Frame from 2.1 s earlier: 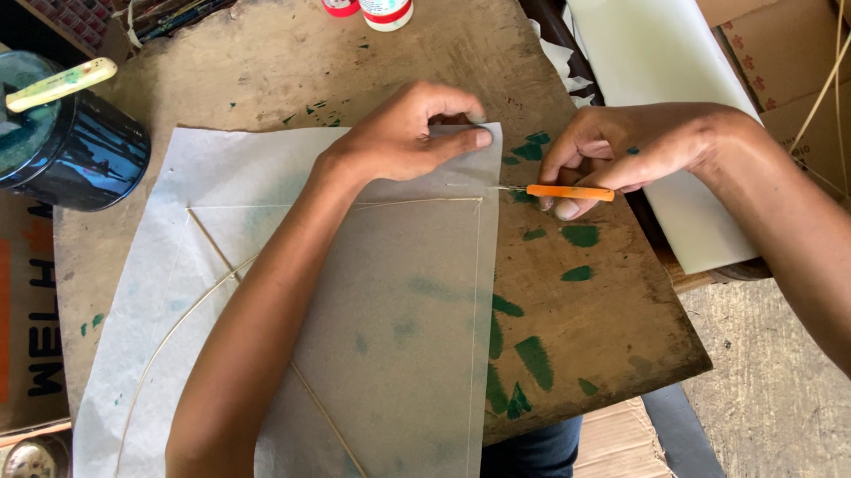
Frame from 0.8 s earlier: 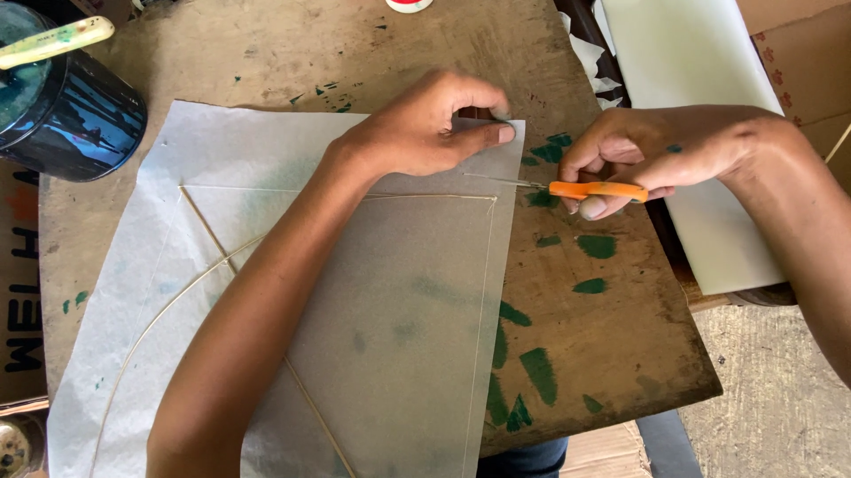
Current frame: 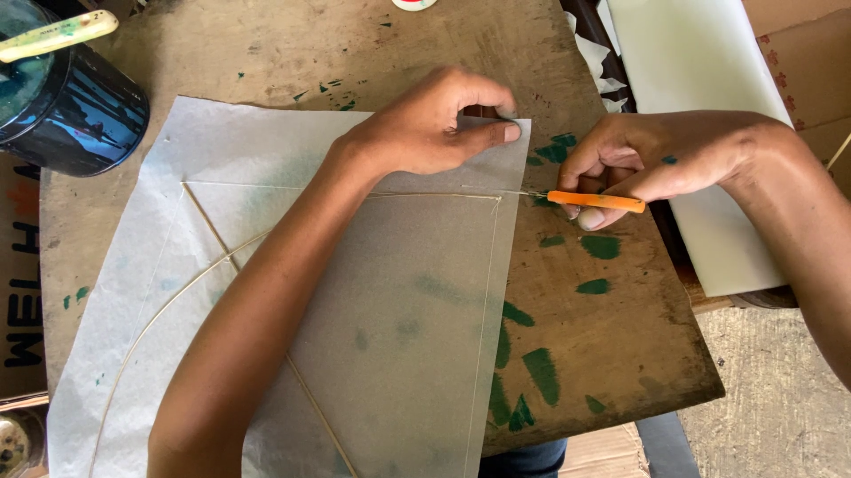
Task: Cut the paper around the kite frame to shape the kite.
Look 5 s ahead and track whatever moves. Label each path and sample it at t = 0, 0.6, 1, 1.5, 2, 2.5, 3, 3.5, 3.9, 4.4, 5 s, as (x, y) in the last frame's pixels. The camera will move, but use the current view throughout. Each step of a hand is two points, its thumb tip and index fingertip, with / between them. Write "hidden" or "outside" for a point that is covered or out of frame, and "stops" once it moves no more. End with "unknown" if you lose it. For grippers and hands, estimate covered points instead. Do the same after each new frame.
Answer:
orange-handled scissors: (566, 197) (567, 196) (569, 194) (569, 193) (574, 189) (576, 191) (571, 191) (567, 193) (569, 192) (581, 187) (578, 191)
right hand: (576, 232)/(596, 233) (576, 229)/(595, 231) (576, 229)/(596, 230) (579, 229)/(600, 227) (585, 223)/(597, 228) (590, 226)/(592, 231) (579, 223)/(602, 229) (577, 227)/(602, 229) (583, 228)/(599, 227) (593, 223)/(615, 220) (596, 230)/(605, 228)

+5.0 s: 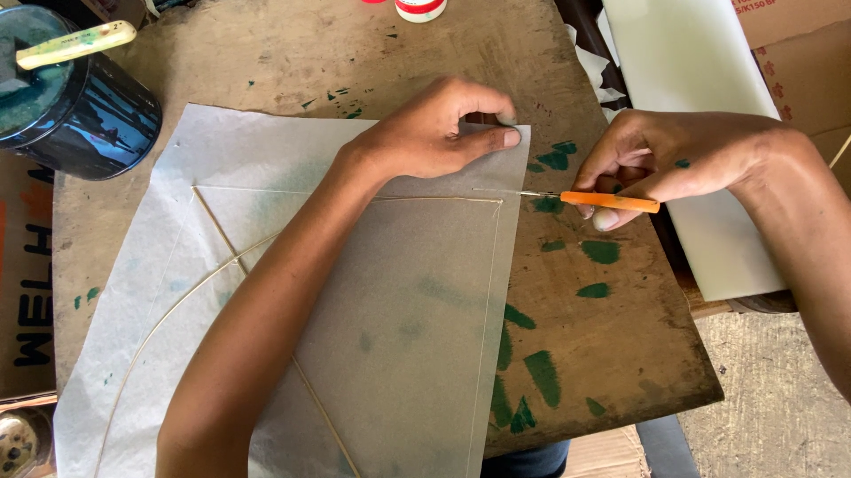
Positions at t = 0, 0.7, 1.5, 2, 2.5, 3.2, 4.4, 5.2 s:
orange-handled scissors: (578, 198) (578, 195) (577, 197) (578, 196) (578, 196) (572, 195) (566, 198) (559, 196)
right hand: (596, 235)/(605, 233) (593, 230)/(609, 230) (598, 231)/(600, 232) (601, 231)/(590, 231) (601, 229)/(591, 231) (588, 230)/(600, 225) (583, 229)/(584, 232) (580, 227)/(567, 228)

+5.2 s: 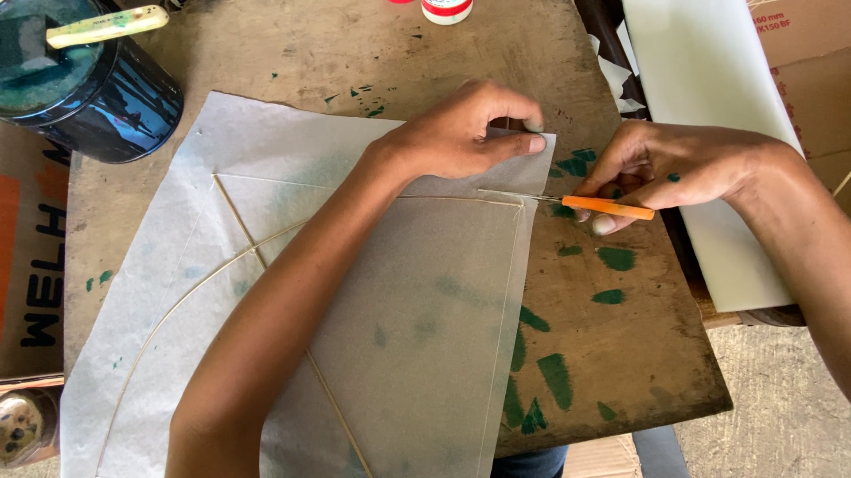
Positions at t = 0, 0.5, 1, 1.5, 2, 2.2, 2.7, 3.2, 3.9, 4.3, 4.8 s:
orange-handled scissors: (577, 202) (559, 199) (553, 199) (552, 201) (549, 202) (546, 202) (543, 201) (539, 200) (534, 200) stops
left hand: (541, 141)/(523, 153) (546, 141)/(529, 155) (543, 143)/(533, 152) (542, 142)/(526, 154) (543, 143)/(522, 154) (543, 143)/(520, 156) (547, 144)/(526, 159) (545, 147)/(528, 158) (545, 145)/(526, 159) (543, 144)/(525, 156) (517, 107)/(460, 119)
right hand: (598, 233)/(583, 234) (579, 229)/(568, 230) (573, 231)/(564, 231) (575, 231)/(567, 233) (573, 233)/(563, 236) (567, 234)/(569, 238) (564, 232)/(565, 238) (558, 231)/(571, 238) (553, 232)/(575, 238) (550, 229)/(554, 237) (555, 234)/(557, 240)

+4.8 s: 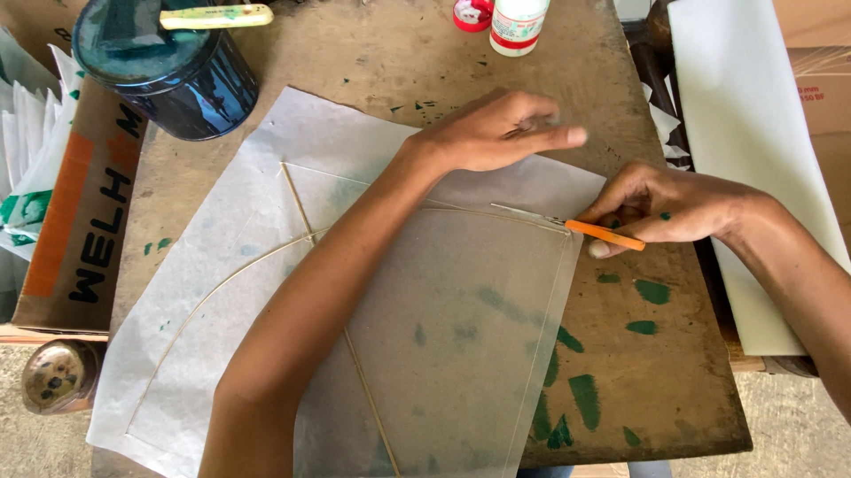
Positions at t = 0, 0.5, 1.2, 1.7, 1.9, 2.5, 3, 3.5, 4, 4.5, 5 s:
orange-handled scissors: (577, 226) (577, 227) (575, 223) (571, 223) (569, 223) (566, 223) (562, 222) (560, 221) (558, 222) (555, 221) (548, 217)
left hand: (584, 137)/(524, 142) (544, 159)/(521, 163) (547, 158)/(522, 163) stops
right hand: (598, 259)/(597, 266) (593, 259)/(591, 265) (588, 254)/(581, 222) (591, 254)/(575, 191) (591, 250)/(577, 189) (585, 250)/(570, 192) (580, 253)/(570, 191) (580, 246)/(563, 189) (579, 243)/(569, 189) (580, 242)/(568, 187) (567, 244)/(561, 186)

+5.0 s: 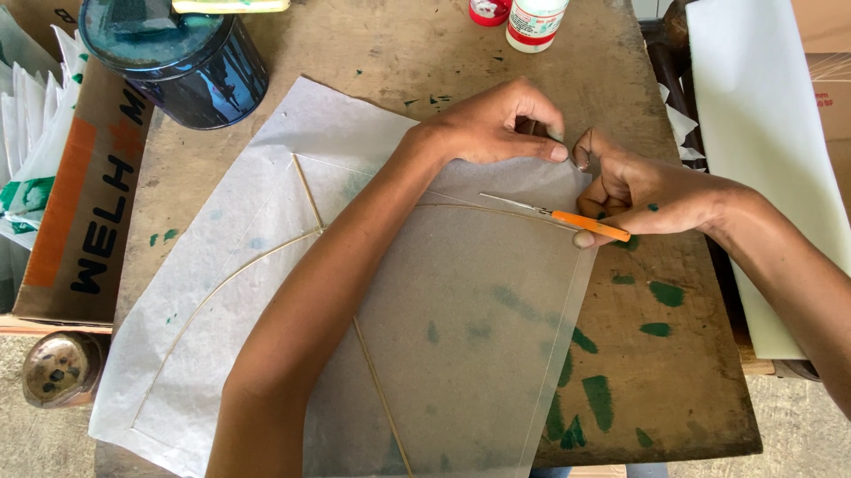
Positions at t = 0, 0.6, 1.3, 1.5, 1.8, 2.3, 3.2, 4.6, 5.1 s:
orange-handled scissors: (562, 216) (554, 218) (555, 217) (554, 218) (556, 220) (554, 221) (542, 213) (543, 213) (526, 207)
left hand: (567, 157)/(544, 163) (568, 158)/(553, 164) (566, 157)/(548, 164) (569, 140)/(509, 128) (550, 135)/(479, 115) (511, 145)/(495, 147) (515, 140)/(498, 142) stops
right hand: (581, 244)/(577, 185) (573, 243)/(567, 185) (576, 242)/(571, 187) (582, 238)/(581, 183) (580, 232)/(580, 183) (573, 238)/(576, 183) (556, 241)/(559, 182) (558, 243)/(565, 186) (540, 233)/(543, 178)

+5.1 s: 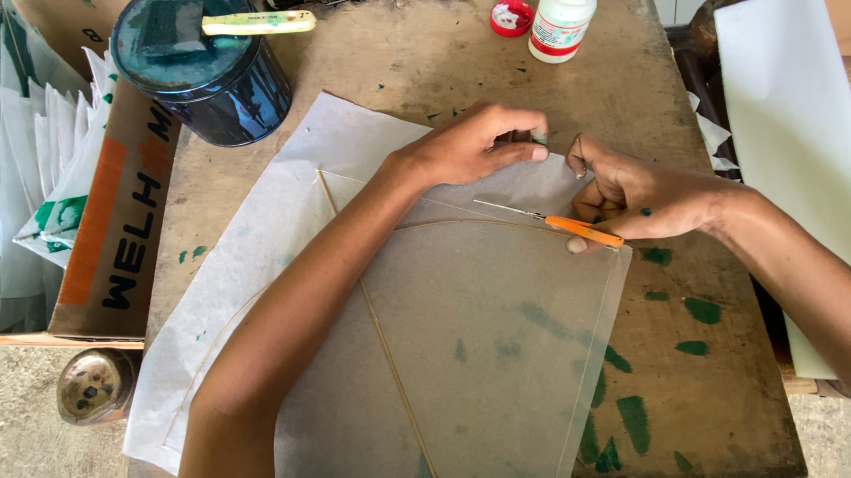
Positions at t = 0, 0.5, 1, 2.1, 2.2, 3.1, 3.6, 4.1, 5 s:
orange-handled scissors: (556, 222) (552, 223) (551, 224) (550, 222) (549, 222) (545, 220) (543, 220) (530, 215) (530, 216)
left hand: (545, 154)/(527, 155) (545, 153)/(525, 153) (545, 154)/(525, 155) (546, 152)/(524, 153) (547, 153)/(524, 154) (550, 151)/(525, 154) (549, 151)/(519, 155) (550, 150)/(545, 161) (521, 114)/(457, 119)
right hand: (571, 248)/(574, 192) (566, 248)/(581, 189) (567, 249)/(578, 190) (564, 249)/(574, 190) (565, 247)/(576, 189) (562, 244)/(557, 190) (562, 244)/(559, 190) (545, 242)/(519, 165) (550, 241)/(569, 178)

